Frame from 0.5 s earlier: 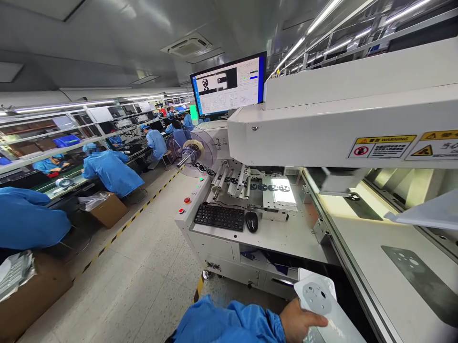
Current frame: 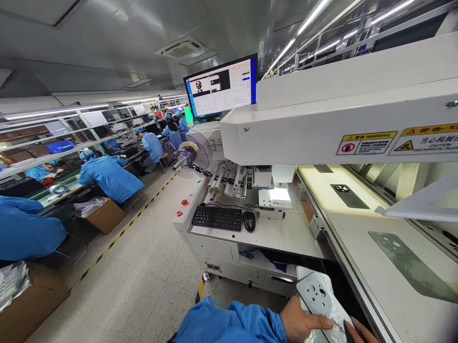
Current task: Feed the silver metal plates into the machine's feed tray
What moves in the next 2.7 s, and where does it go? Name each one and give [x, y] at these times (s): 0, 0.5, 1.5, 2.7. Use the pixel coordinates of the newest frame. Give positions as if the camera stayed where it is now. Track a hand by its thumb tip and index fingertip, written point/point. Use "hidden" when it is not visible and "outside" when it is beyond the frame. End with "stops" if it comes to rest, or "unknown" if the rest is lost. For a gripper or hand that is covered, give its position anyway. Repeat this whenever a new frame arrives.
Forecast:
stack of silver metal plates: [324, 310] [325, 328] [338, 330] [339, 333]
left hand: [339, 326]/[330, 301] [340, 325]/[341, 310] [350, 328]/[349, 322] [354, 330]/[346, 315]

